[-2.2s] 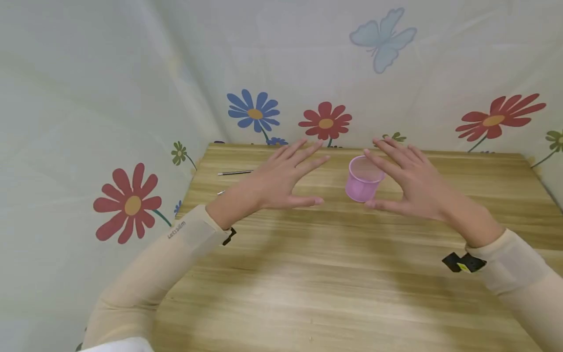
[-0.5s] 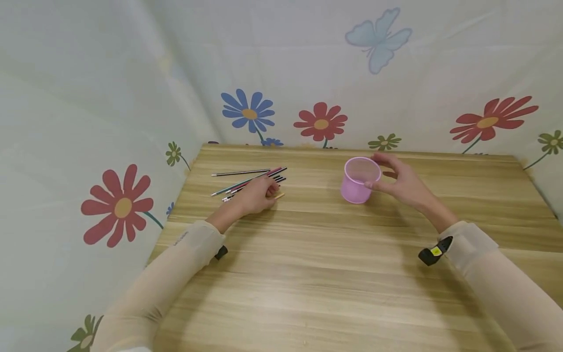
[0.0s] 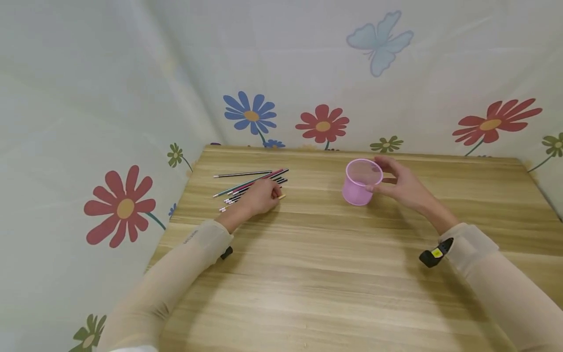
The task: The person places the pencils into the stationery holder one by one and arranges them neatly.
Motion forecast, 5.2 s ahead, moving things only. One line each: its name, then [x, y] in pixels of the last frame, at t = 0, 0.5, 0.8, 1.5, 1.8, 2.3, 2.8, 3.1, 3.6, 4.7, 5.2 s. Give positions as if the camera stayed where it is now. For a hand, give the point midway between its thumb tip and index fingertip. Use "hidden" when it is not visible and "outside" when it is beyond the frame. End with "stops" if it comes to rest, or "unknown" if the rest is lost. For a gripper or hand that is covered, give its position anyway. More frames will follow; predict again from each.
yellow pencil: [255, 209] [256, 209] [257, 209] [256, 203] [263, 196] [291, 191] [326, 155] [340, 144] [350, 150] [355, 166] [358, 167]
left hand: [274, 198] [275, 199] [275, 198] [275, 190] [281, 182] [305, 165] [322, 136] [327, 125] [342, 129] [349, 150] [349, 157]

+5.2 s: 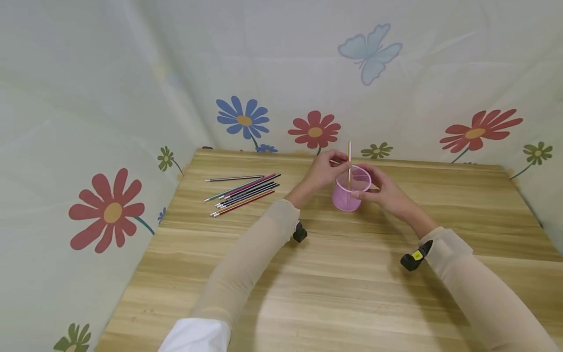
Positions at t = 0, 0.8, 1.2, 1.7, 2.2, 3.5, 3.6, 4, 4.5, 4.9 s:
red striped pencil: [244, 203] [244, 203] [244, 203] [245, 204] [246, 205] [245, 208] [244, 209] [249, 209] [261, 202] [267, 202]
left hand: [341, 162] [274, 181] [260, 194] [262, 195] [263, 196] [262, 198] [262, 198] [266, 196] [274, 188] [281, 186]

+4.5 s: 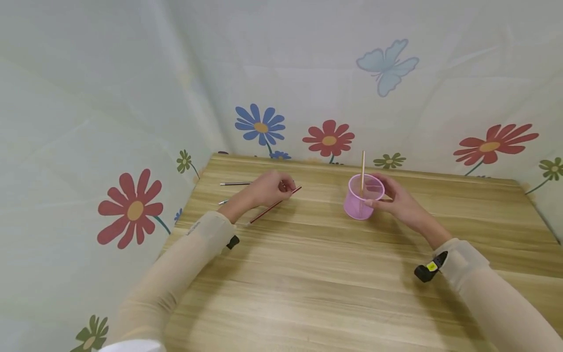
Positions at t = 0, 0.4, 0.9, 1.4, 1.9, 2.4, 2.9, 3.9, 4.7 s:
red striped pencil: [275, 205] [282, 205] [304, 197] [330, 179] [346, 164] [350, 159] [355, 160] [359, 178] [363, 180]
left hand: [287, 193] [295, 191] [311, 180] [333, 162] [342, 146] [339, 137] [344, 138] [352, 159] [355, 165]

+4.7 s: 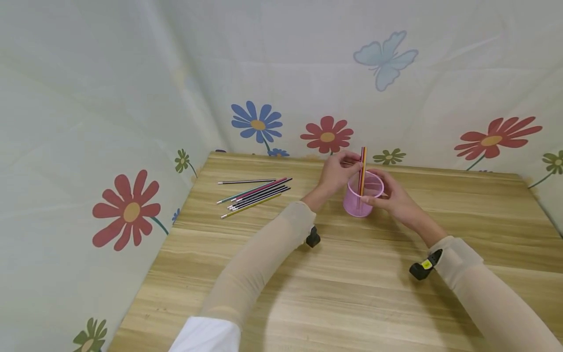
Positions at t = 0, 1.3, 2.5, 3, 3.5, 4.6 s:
left hand: [354, 162] [290, 170] [271, 194] [272, 194] [273, 200] [277, 209]

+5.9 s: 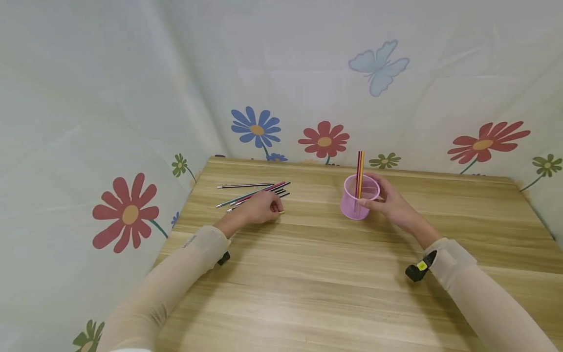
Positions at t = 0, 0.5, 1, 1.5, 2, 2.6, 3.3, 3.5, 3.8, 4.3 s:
yellow striped pencil: [253, 218] [255, 218] [264, 214] [287, 203] [306, 188] [330, 175] [347, 156] [349, 154] [350, 160] [353, 174]
left hand: [275, 213] [276, 212] [284, 203] [303, 190] [318, 173] [333, 156] [337, 131] [338, 129] [340, 135] [346, 149]

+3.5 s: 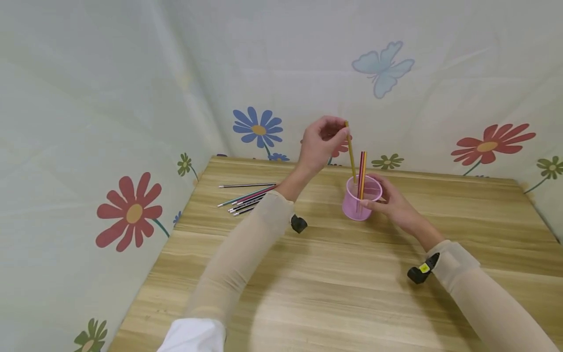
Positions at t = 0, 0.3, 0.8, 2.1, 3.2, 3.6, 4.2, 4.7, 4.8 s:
yellow striped pencil: [352, 155] [352, 161] [355, 175] [357, 181] stops
left hand: [340, 130] [342, 136] [349, 150] [350, 160] [321, 170] [296, 183] [282, 191] stops

